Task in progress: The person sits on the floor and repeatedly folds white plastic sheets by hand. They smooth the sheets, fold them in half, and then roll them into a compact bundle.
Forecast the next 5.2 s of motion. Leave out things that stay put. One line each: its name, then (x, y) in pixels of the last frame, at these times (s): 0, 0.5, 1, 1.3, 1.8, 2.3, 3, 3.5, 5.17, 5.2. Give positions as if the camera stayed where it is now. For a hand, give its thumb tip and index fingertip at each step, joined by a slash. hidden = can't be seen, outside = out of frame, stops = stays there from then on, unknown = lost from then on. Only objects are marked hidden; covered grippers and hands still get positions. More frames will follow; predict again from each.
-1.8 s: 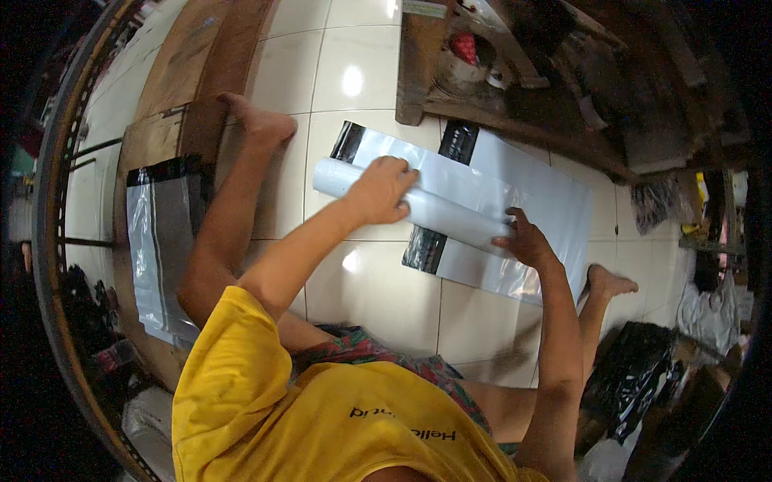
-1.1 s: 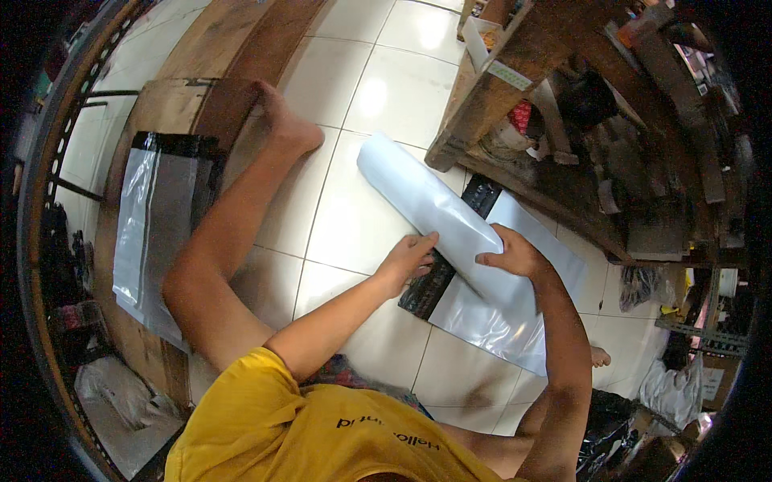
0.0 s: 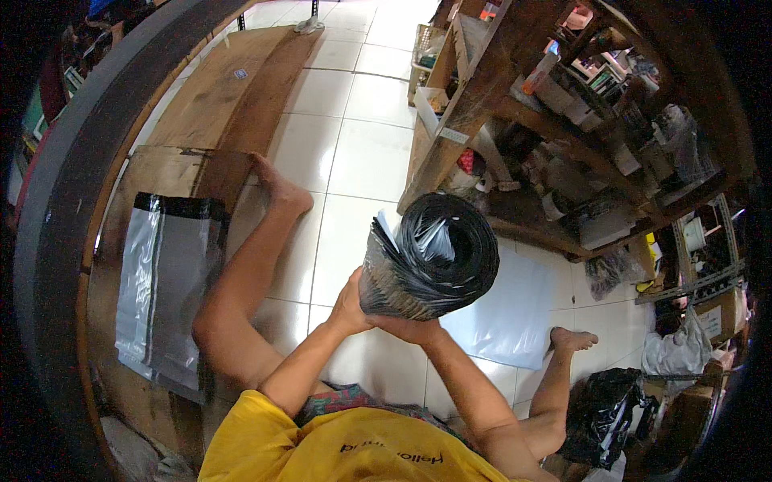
stack of white plastic mailer bags: (416, 268) (448, 258) (426, 264) (395, 301) (405, 280) (407, 277) (412, 294) (412, 289) (446, 274) (445, 271)
left hand: (389, 316)/(367, 265) (388, 307)/(368, 266) (393, 313)/(362, 272) (390, 313)/(356, 273) (387, 317)/(364, 275) (387, 314)/(358, 276) (396, 316)/(367, 273) (391, 317)/(373, 272) (397, 325)/(375, 280) (396, 323)/(375, 279)
right hand: (360, 327)/(369, 281) (381, 300)/(379, 279) (497, 301)/(495, 182) (304, 250)/(328, 158) (337, 180)/(365, 83) (346, 199)/(359, 105) (344, 205)/(352, 81) (349, 230)/(342, 112) (422, 270)/(427, 98) (420, 257)/(428, 82)

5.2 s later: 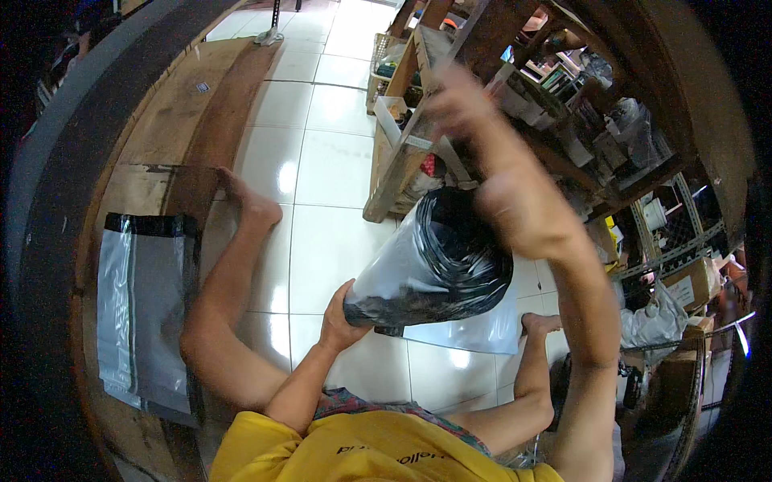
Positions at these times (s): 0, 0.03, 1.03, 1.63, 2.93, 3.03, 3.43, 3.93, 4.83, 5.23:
stack of white plastic mailer bags: (416, 268) (415, 265) (411, 303) (408, 293) (413, 268) (413, 264) (413, 265) (419, 275) (404, 263) (408, 266)
right hand: (417, 248)/(409, 105) (416, 235)/(408, 92) (410, 275)/(407, 155) (363, 237)/(360, 141) (452, 216)/(450, 196) (452, 208)/(451, 179) (460, 208)/(453, 196) (465, 221)/(460, 213) (448, 244)/(415, 211) (435, 227)/(415, 209)

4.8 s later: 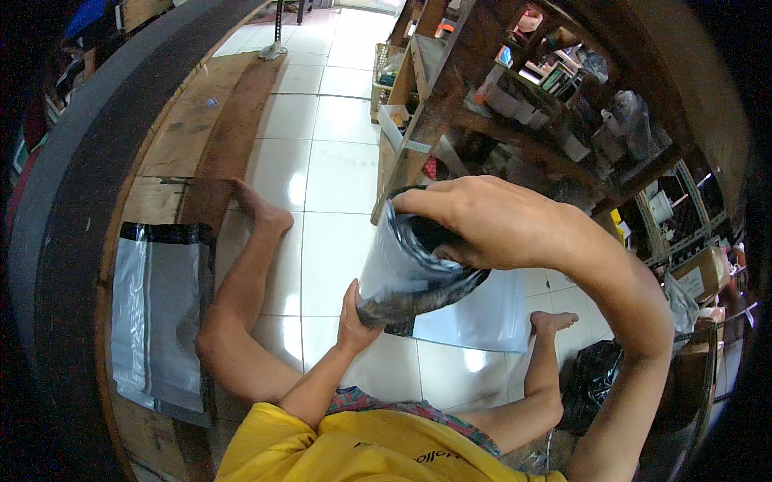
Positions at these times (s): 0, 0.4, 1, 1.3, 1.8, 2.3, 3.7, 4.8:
stack of white plastic mailer bags: (408, 268) (412, 270) (413, 268) (417, 257) (418, 281) (414, 288) (403, 280) (344, 279)
left hand: (384, 321)/(356, 281) (382, 320)/(354, 283) (383, 320)/(353, 283) (381, 321)/(355, 286) (382, 322)/(360, 288) (377, 320)/(354, 286) (378, 320)/(355, 286) (348, 319)/(321, 292)
right hand: (442, 244)/(411, 215) (431, 230)/(412, 214) (441, 232)/(413, 201) (467, 216)/(440, 176) (400, 177)/(412, 147) (386, 233)/(385, 175) (415, 221)/(420, 141) (362, 274)/(358, 263)

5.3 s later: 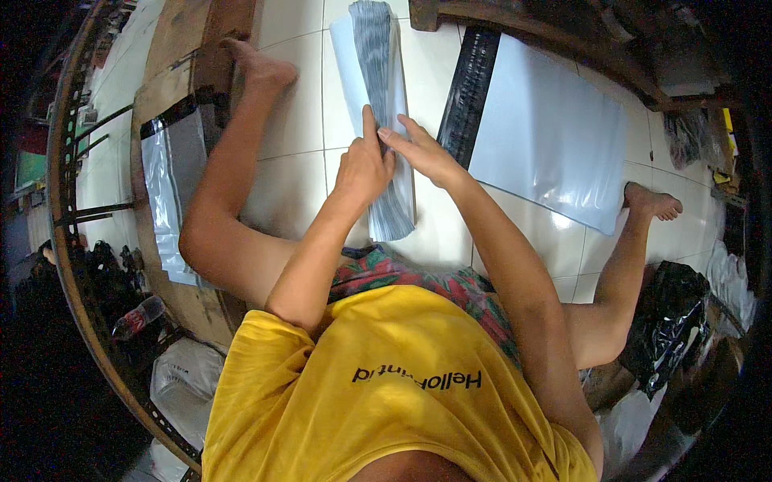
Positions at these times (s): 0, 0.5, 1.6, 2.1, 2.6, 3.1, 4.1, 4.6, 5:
stack of white plastic mailer bags: (376, 114) (387, 119) (372, 138) (367, 131) (402, 121) (407, 124) stops
left hand: (389, 153)/(360, 108) (416, 153)/(385, 123) (305, 139)/(273, 130) (302, 140)/(293, 135) (380, 181)/(368, 183) (365, 185)/(368, 182) (305, 58)/(291, 51) (316, 70)/(309, 68) (317, 70)/(310, 65)
right hand: (381, 131)/(405, 119) (394, 132)/(408, 124) (437, 148)/(453, 133) (438, 135)/(446, 118) (460, 67)/(446, 47) (467, 68)/(459, 61) (508, 152)/(519, 163) (500, 159)/(509, 168) (501, 159)/(512, 159)

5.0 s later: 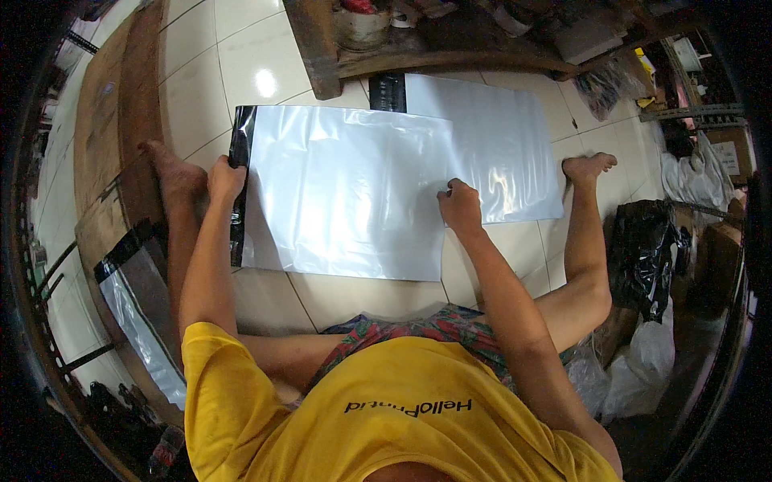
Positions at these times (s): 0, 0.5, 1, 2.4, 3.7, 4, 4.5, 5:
stack of white plastic mailer bags: (344, 193) (342, 191) (335, 187) (331, 188) (349, 181) (339, 188) (370, 201) (351, 205)
left hand: (239, 167)/(230, 163) (244, 170)/(233, 166) (417, 257)/(415, 217) (423, 171)/(412, 134) (253, 164)/(234, 158) (245, 172)/(240, 174) (283, 221)/(283, 217) (291, 220)/(296, 220)
right hand: (439, 193)/(449, 188) (388, 248)/(412, 210) (391, 250)/(409, 211) (399, 169)/(418, 128) (429, 186)/(450, 183) (427, 198)/(439, 186) (459, 174)/(463, 154) (405, 194)/(427, 167)

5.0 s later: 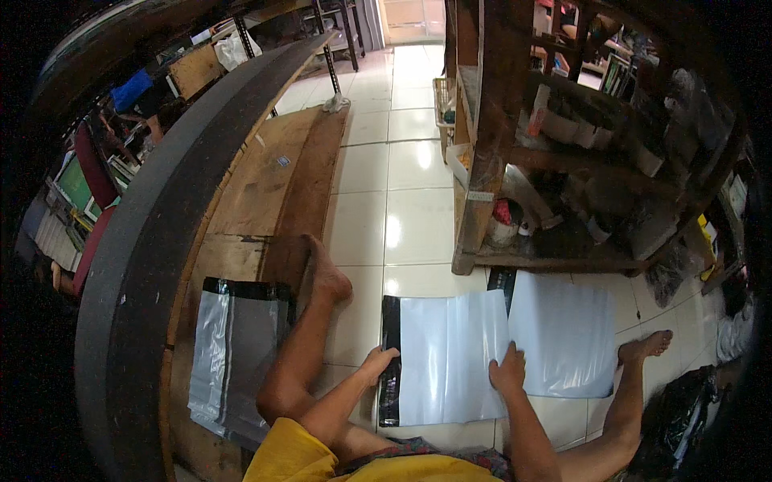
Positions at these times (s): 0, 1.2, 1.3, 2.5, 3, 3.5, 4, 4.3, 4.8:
stack of white plastic mailer bags: (446, 358) (428, 361) (428, 361) (415, 362) (430, 341) (380, 330) (414, 336) (398, 330) (422, 331)
left hand: (397, 351)/(398, 354) (407, 348)/(406, 353) (406, 349)/(405, 354) (420, 349)/(401, 349) (439, 365)/(396, 326) (434, 372)/(401, 324) (434, 374)/(404, 332) (439, 376)/(406, 331) (440, 378)/(407, 331)
right hand: (490, 362)/(513, 345) (417, 381)/(440, 336) (416, 383)/(438, 338) (421, 359)/(436, 349) (433, 350)/(442, 320) (348, 357)/(353, 273) (360, 335)/(363, 249) (353, 351)/(350, 264) (367, 329)/(370, 241)

